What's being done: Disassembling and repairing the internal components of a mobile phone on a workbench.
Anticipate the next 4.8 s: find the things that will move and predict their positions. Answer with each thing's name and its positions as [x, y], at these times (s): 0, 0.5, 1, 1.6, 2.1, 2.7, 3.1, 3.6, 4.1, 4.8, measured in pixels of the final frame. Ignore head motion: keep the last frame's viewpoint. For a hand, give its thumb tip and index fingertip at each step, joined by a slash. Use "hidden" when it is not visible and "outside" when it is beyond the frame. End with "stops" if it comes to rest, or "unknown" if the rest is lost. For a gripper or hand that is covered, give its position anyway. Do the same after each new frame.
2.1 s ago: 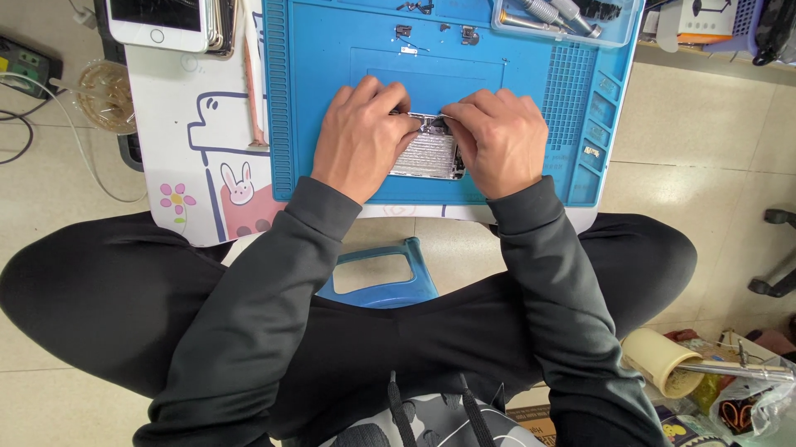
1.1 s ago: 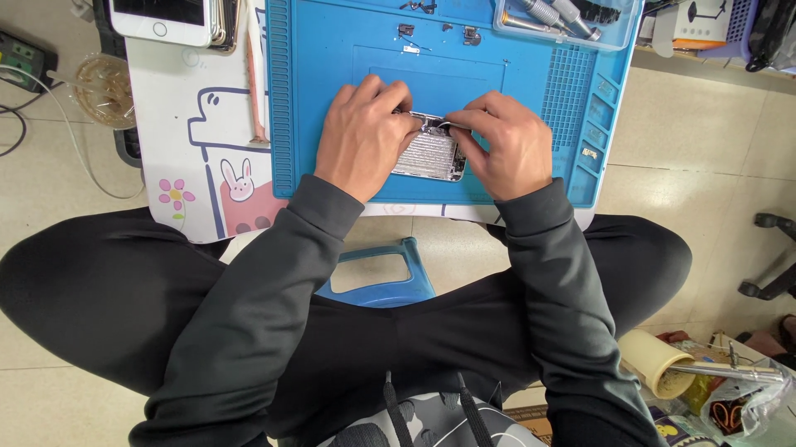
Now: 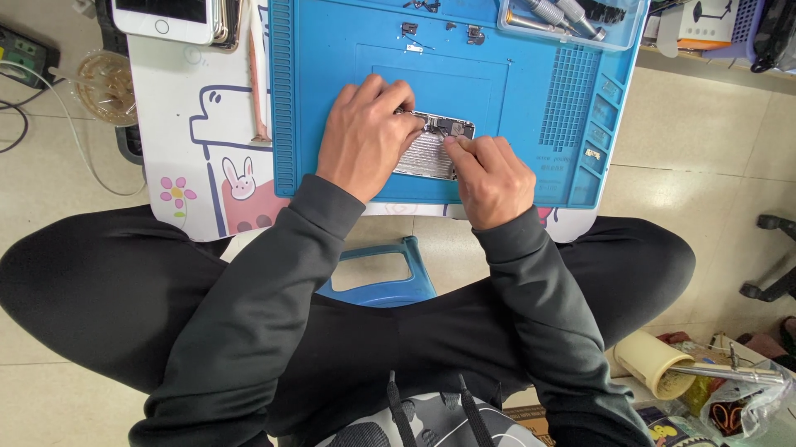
curved metal tweezers: [502, 135] [527, 123] [543, 119] [536, 125] stops
silver precision screwdriver: [575, 12] [575, 12] [575, 12] [575, 12] outside outside [478, 75] [449, 87] [442, 96] [424, 100]
left hand: [414, 123]/[412, 124] [413, 125]/[412, 115] [379, 121]/[374, 102] [389, 123]/[384, 102] [395, 112]/[397, 109] [398, 112]/[398, 112] [394, 115]/[396, 114] [405, 119]/[401, 120] [404, 119]/[399, 119] [392, 119]/[392, 117]
right hand: [461, 150]/[450, 139] [515, 115]/[515, 97] [532, 114]/[541, 95] [449, 124]/[452, 112] outside outside [460, 83]/[470, 75] [427, 98]/[430, 87] [424, 105]/[424, 92] [419, 107]/[417, 68]

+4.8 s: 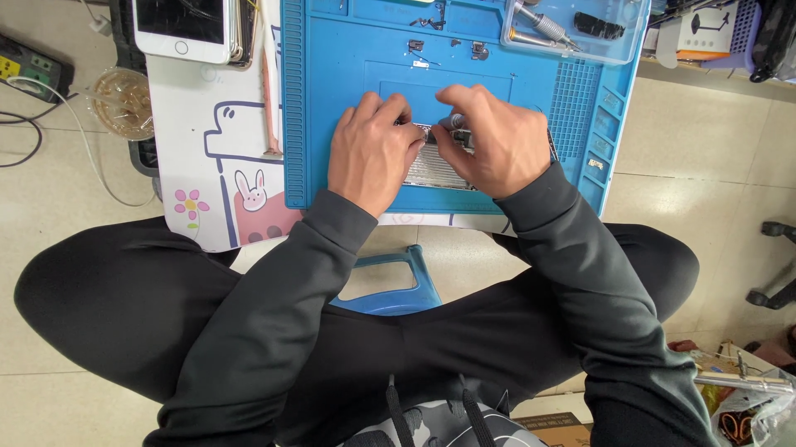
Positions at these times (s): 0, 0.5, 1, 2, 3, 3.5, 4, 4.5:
silver precision screwdriver: [453, 123] [448, 128] hidden hidden [456, 123] [462, 119] [583, 34] [494, 97]
right hand: [442, 127]/[444, 92] [447, 125]/[436, 110] [445, 114]/[439, 97] [452, 110]/[441, 96] [454, 123]/[449, 104] [463, 126]/[460, 106] [580, 37]/[592, 23] [471, 105]/[481, 93]

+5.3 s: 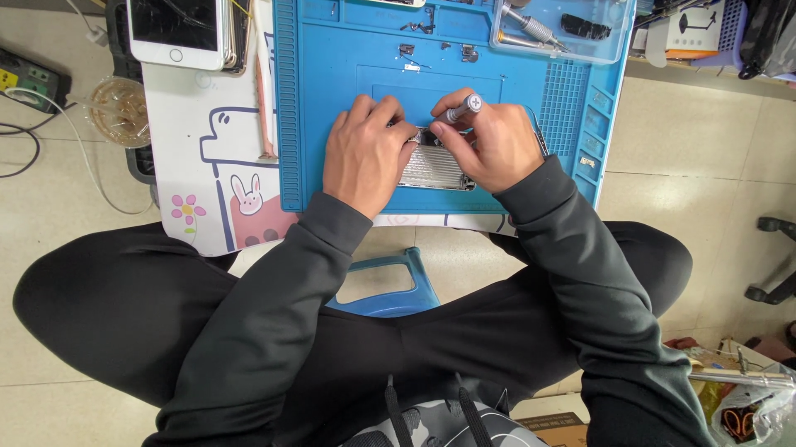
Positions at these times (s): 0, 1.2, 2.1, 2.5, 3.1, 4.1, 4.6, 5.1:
curved metal tweezers: [540, 138] [540, 138] [540, 138] [540, 138] [540, 138] [540, 138] [535, 127] [478, 130]
silver precision screwdriver: [459, 112] [435, 129] hidden hidden [536, 32] [559, 25] stops
right hand: [439, 121]/[439, 111] [440, 115]/[433, 105] [429, 108]/[424, 99] [438, 108]/[424, 97] [549, 31]/[545, 18] [583, 62]/[575, 61] [536, 138]/[537, 130] [464, 137]/[479, 102]

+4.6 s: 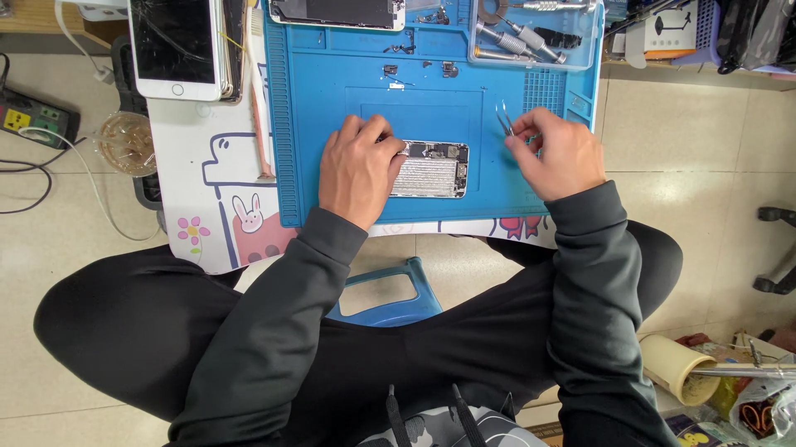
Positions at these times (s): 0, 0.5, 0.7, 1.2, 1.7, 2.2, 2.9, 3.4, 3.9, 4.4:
curved metal tweezers: [514, 134] [456, 141] [466, 114] [455, 128] [452, 129] [451, 129] [450, 130] [466, 123] [470, 122] [484, 145]
left hand: [406, 152]/[400, 149] [404, 154]/[400, 150] [405, 152]/[400, 150] [405, 152]/[401, 149] [405, 152]/[400, 148] [405, 152]/[400, 148] [403, 152]/[399, 149] [409, 146]/[410, 144] [410, 143]/[413, 145] [415, 146]/[418, 142]
right hand: [519, 144]/[519, 137] [447, 148]/[459, 114] [456, 120]/[454, 113] [427, 130]/[437, 131] [424, 130]/[432, 136] [424, 131]/[431, 135] [422, 131]/[429, 136] [432, 127]/[436, 135] [439, 121]/[442, 132] [436, 138]/[448, 136]

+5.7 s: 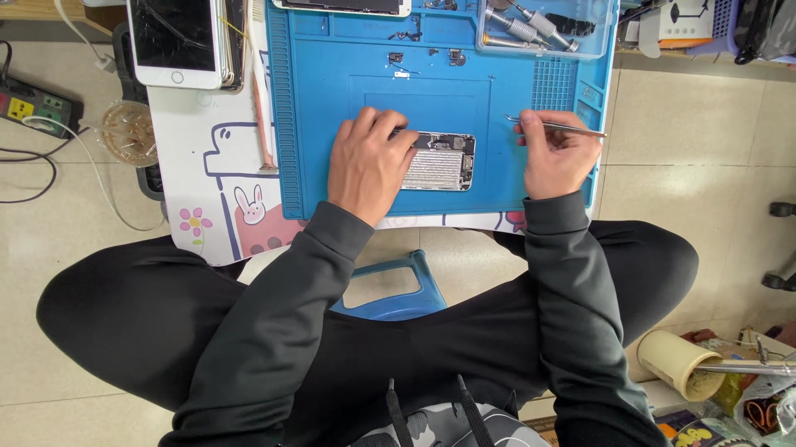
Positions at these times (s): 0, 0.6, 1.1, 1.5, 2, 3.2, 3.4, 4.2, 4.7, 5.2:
curved metal tweezers: [557, 127] [541, 126] [541, 126] [550, 126] [475, 127] [453, 169] [456, 169] [454, 171] [446, 168] [454, 172]
left hand: [417, 144]/[416, 134] [419, 141]/[415, 135] [419, 142]/[413, 136] [412, 143]/[408, 137] [408, 145]/[401, 137] [414, 141]/[412, 131] stops
right hand: [525, 111]/[525, 119] [513, 111]/[513, 117] [512, 113]/[514, 117] [523, 108]/[524, 114] [449, 136]/[447, 131] [439, 158]/[439, 157] [435, 159]/[440, 155] [435, 158]/[442, 159] stops

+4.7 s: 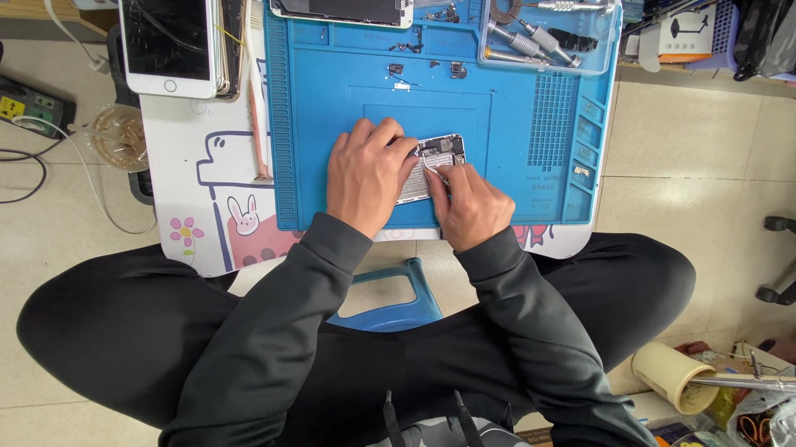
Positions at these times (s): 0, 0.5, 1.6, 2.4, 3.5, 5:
opened phone chassis: [413, 173] [413, 175] [406, 169] [391, 166] stops
curved metal tweezers: [445, 180] [453, 184] [413, 159] [404, 163] [403, 164] [453, 152]
black phone logic board: [428, 148] [428, 148] [402, 147] [394, 142] [393, 142] [402, 133]
left hand: [420, 154]/[412, 143] [415, 157]/[414, 147] [357, 203]/[352, 123] [345, 182]/[337, 153] [344, 157]/[335, 155] [371, 133]/[357, 97]
right hand: [431, 169]/[442, 172] [434, 169]/[443, 174] [410, 157]/[420, 139] [407, 164]/[417, 144] [402, 162]/[408, 144] [424, 152]/[424, 151]

